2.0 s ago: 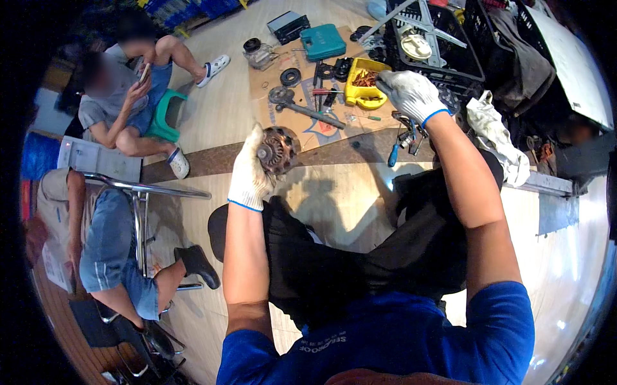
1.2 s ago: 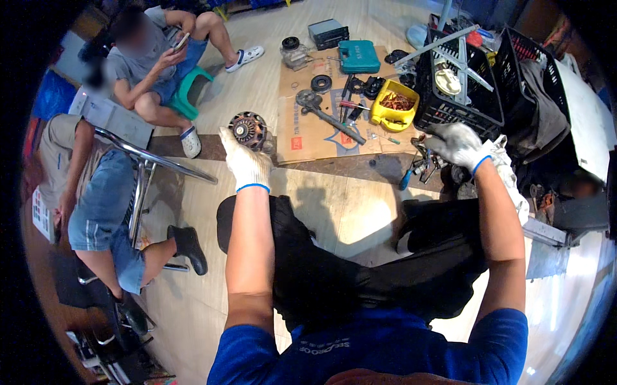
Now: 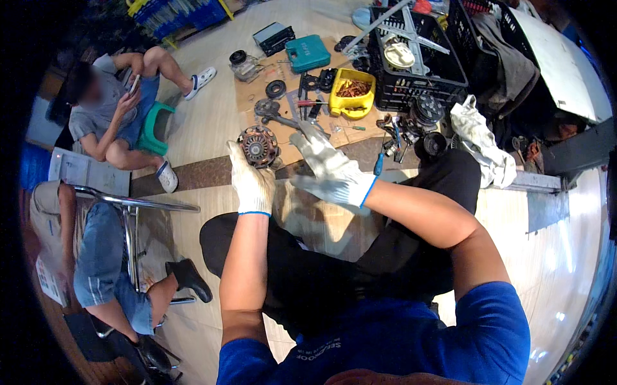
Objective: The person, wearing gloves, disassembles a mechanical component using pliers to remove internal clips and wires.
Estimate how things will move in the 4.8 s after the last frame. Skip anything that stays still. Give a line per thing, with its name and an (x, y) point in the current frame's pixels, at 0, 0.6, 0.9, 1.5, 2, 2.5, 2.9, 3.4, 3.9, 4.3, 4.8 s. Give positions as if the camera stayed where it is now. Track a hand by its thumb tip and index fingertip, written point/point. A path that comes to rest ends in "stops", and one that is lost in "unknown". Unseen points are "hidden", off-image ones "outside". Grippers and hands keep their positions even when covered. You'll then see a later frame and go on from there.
round motor armature with copper windings: (258, 146) (270, 153) (265, 154) (239, 149) (264, 161) (277, 169) (232, 151) (261, 163) (256, 159) (222, 157) (253, 167)
long thin copper wire: hidden hidden hidden hidden (325, 132) (329, 133) (332, 129) (336, 125) (336, 127) (343, 125) (353, 122)
left hand: (228, 142)/(238, 136) (247, 136)/(266, 139) (235, 137)/(264, 137) (210, 145)/(221, 141) (241, 139)/(262, 144) (262, 142)/(277, 153) (203, 147)/(226, 139) (239, 140)/(260, 149) (233, 139)/(258, 143) (195, 157)/(211, 147) (233, 148)/(247, 147)
right hand: (295, 180)/(295, 139) (320, 136)/(322, 132) (337, 134)/(335, 132) (338, 171)/(340, 165) (364, 111)/(369, 106) (371, 106)/(375, 105) (367, 147)/(375, 145) (406, 93)/(409, 83) (412, 97)/(419, 94) (408, 139)/(411, 134) (450, 83)/(451, 78)

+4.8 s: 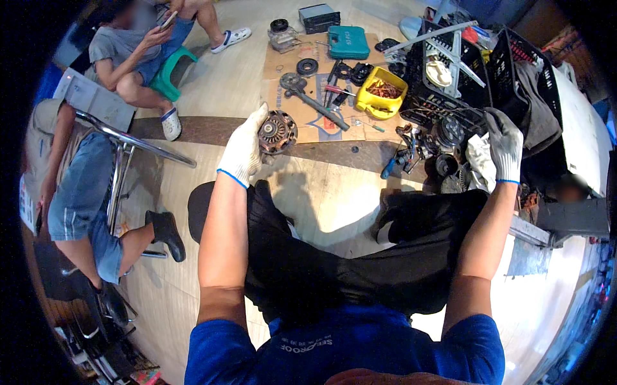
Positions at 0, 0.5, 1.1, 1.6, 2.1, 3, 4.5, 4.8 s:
round motor armature with copper windings: (277, 132) (284, 145) (259, 106) (283, 115) (291, 123) (274, 120) (260, 118) (257, 119)
long thin copper wire: (386, 119) (395, 122) (378, 127) hidden hidden hidden (390, 110) (425, 136)
left hand: (262, 106)/(276, 110) (270, 108)/(290, 125) (228, 96)/(244, 95) (256, 99)/(273, 100) (271, 102)/(279, 110) (254, 94)/(271, 101) (239, 98)/(255, 103) (234, 102)/(250, 102)
right hand: (488, 115)/(489, 111) (482, 106)/(485, 102) (475, 171)/(475, 161) (373, 157)/(383, 108) (327, 155)/(327, 150) (376, 182)/(380, 181) (499, 125)/(500, 121) (543, 175)/(540, 168)

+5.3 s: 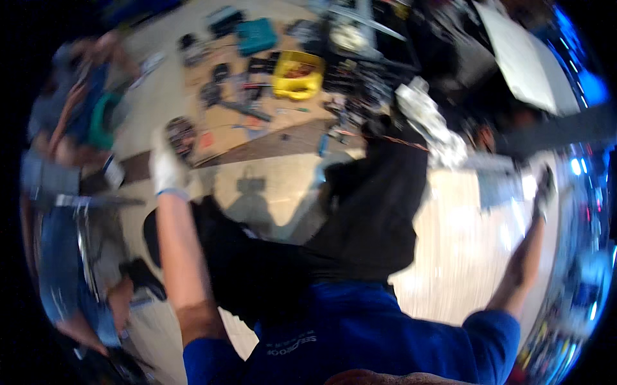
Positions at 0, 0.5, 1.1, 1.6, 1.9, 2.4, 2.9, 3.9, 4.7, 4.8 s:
round motor armature with copper windings: (180, 137) (156, 152) (169, 148) (168, 153) (188, 143) (210, 160) (199, 151) (237, 150) (224, 143) (222, 146)
yellow-handled pliers: (297, 94) (297, 94) (297, 94) (297, 94) (297, 94) (288, 98) (290, 93) (253, 136) (255, 131) (249, 133)
long thin copper wire: (400, 142) (350, 214) (375, 187) (387, 167) (369, 175) (274, 165) (261, 165) (311, 203) (321, 192) (319, 193)
left hand: (159, 127)/(177, 124) (137, 144)/(153, 140) (151, 141)/(165, 136) (145, 140)/(164, 138) (163, 125)/(186, 126) (180, 145)/(193, 144) (174, 141)/(195, 136) (222, 143)/(224, 123) (194, 134)/(208, 132) (194, 137)/(206, 132)
right hand: (544, 178)/(549, 166) (532, 245)/(533, 250) (490, 286)/(484, 289) (517, 185)/(516, 192) (384, 75)/(371, 73) (280, 95)/(295, 91) (290, 82)/(295, 82) (263, 147)/(248, 112) (263, 137)/(242, 117) (264, 135)/(239, 116)

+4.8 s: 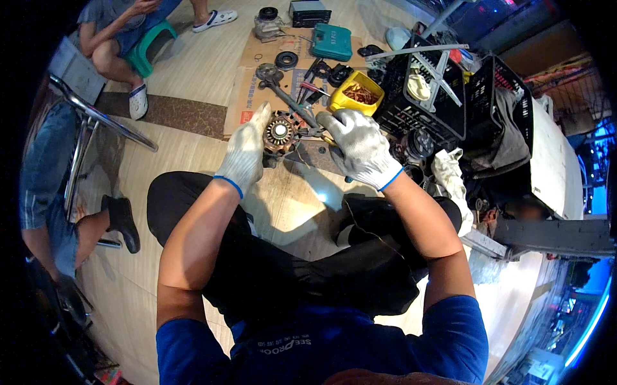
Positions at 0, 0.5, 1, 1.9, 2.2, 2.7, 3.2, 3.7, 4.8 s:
round motor armature with copper windings: (281, 133) (286, 131) (285, 131) (284, 132) (284, 132) (280, 131) (267, 135) (272, 161) (295, 157)
yellow-handled pliers: (326, 138) (322, 137) (320, 137) (315, 139) (315, 141) (343, 114) (364, 126) (348, 113) hidden
long thin copper wire: (353, 219) (357, 217) (357, 217) (367, 216) (361, 220) hidden hidden hidden hidden
left hand: (261, 110)/(271, 112) (271, 128)/(269, 106) (269, 121)/(270, 106) (263, 115)/(268, 110) (268, 130)/(266, 108) (262, 114)/(273, 119) (246, 114)/(267, 121) (259, 144)/(273, 152) unknown
right hand: (337, 147)/(326, 118) (333, 147)/(324, 120) (326, 148)/(324, 119) (333, 141)/(327, 125) (332, 143)/(335, 134) (338, 124)/(351, 117) (365, 127)/(372, 127) (351, 112)/(356, 114) (426, 221)/(419, 213)

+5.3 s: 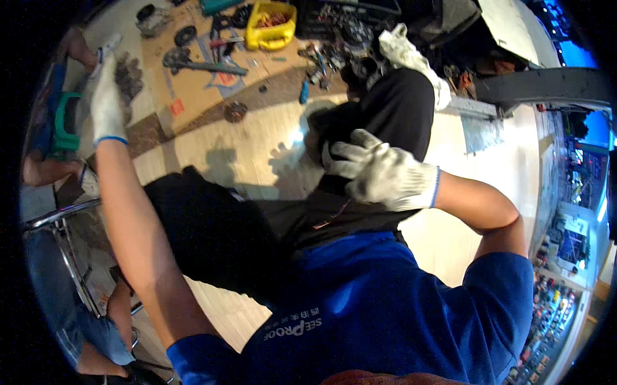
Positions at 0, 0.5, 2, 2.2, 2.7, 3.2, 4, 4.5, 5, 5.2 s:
long thin copper wire: (337, 213) (243, 6) (157, 59) (161, 58) (192, 43) (176, 60) (186, 74) (172, 90) (167, 75) (166, 80)
left hand: (108, 56)/(125, 54) (99, 90)/(131, 47) (121, 65)/(132, 57) (123, 77)/(131, 71) (142, 64)/(156, 53) (109, 74)/(117, 52) (143, 54)/(173, 62) (127, 67)/(153, 73) (109, 81)/(130, 59) (120, 73)/(142, 54)
right hand: (358, 178)/(347, 164) outside (198, 62)/(201, 60) (225, 35)/(216, 28) (226, 32)/(222, 25) (219, 52)/(220, 46) (191, 96)/(183, 64) (203, 103)/(202, 98) (205, 65)/(207, 61) (207, 68)/(212, 66)

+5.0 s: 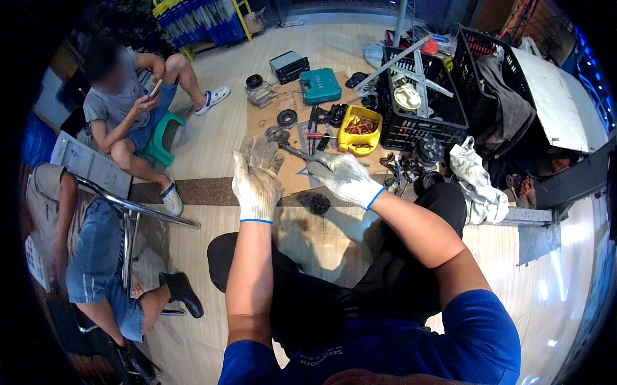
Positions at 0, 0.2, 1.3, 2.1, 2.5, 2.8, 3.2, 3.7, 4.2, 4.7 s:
long thin copper wire: (280, 168) (278, 172) (281, 173) (271, 182) (279, 184) (279, 182) (280, 180) (297, 179) (308, 176) (304, 168)
left hand: (233, 151)/(251, 139) (243, 150)/(261, 140) (255, 152)/(265, 149) (259, 146)/(266, 142) (274, 150)/(282, 146) (272, 151)/(277, 149) (277, 150)/(283, 149) (297, 165)/(293, 167) (315, 173)/(310, 181) (305, 165)/(296, 162)
right hand: (310, 173)/(310, 167) (311, 175)/(313, 172) (307, 185)/(314, 184) (299, 187)/(307, 185) (302, 190)/(309, 184) (301, 189)/(303, 181) (306, 194)/(304, 185) (318, 182)/(318, 174) (326, 168)/(327, 162) (314, 167)/(310, 162)

